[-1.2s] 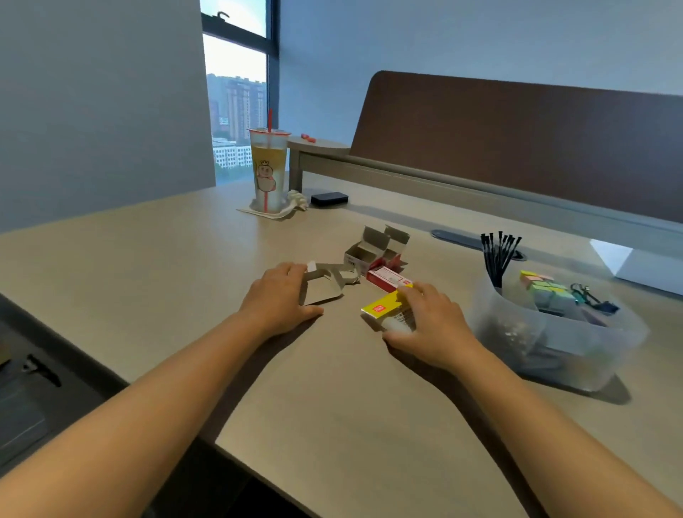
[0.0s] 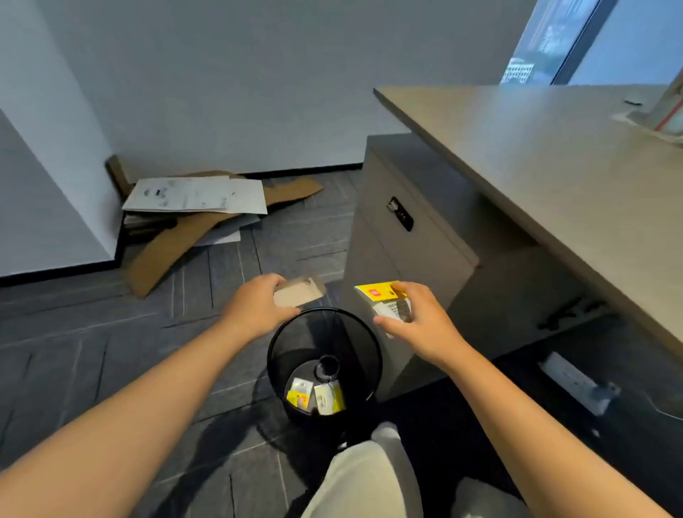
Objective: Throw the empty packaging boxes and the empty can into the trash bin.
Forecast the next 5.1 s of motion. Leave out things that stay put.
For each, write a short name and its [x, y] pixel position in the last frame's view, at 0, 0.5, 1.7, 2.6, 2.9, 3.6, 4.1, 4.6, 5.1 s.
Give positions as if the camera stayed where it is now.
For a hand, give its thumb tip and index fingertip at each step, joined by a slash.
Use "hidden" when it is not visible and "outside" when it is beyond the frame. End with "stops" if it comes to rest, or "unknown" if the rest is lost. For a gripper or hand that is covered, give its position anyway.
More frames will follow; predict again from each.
beige cardboard box tray: [299, 292] [304, 351] hidden hidden hidden hidden hidden hidden hidden
yellow and white box: [384, 299] [348, 354] [308, 375] stops
shallow grey cardboard box: outside outside outside outside outside [488, 190] [287, 302] [310, 357] [307, 373]
flat red and white box: outside outside outside outside outside outside [355, 295] [350, 332] [298, 363]
left hand: [301, 308]/[286, 282] [307, 337]/[295, 320] [539, 206]/[529, 167] outside outside [523, 205]/[497, 162] [284, 311]/[271, 290] [309, 344]/[297, 319] [294, 337]/[287, 319]
right hand: [373, 316]/[387, 279] [333, 349]/[347, 322] outside outside outside [644, 234]/[671, 201] [361, 304]/[369, 283] [354, 338]/[360, 326] [333, 338]/[341, 319]

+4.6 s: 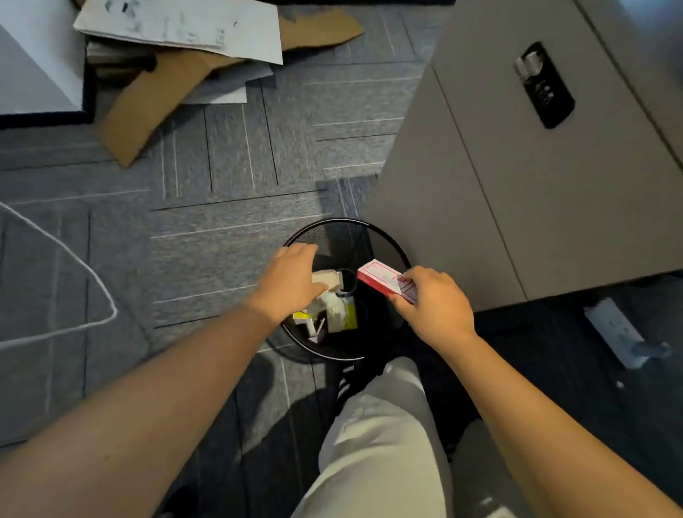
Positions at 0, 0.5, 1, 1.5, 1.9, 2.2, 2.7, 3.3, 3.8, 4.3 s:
shallow grey cardboard box: [326, 281] [320, 297] [315, 311] [315, 311] [315, 311] [315, 311] [315, 311] [315, 311] [315, 311] hidden
flat red and white box: [387, 280] [311, 306] hidden hidden hidden hidden hidden hidden hidden hidden
open red and white flap box: hidden hidden hidden hidden hidden hidden hidden hidden [301, 235] [339, 264]
open red and white flap box: hidden hidden hidden hidden hidden hidden hidden hidden [502, 282] [428, 298]
left hand: [327, 282]/[314, 243] [307, 272]/[299, 243] [379, 220]/[376, 167] unknown
right hand: [392, 289]/[402, 269] [361, 281]/[374, 252] [488, 251]/[502, 207] unknown

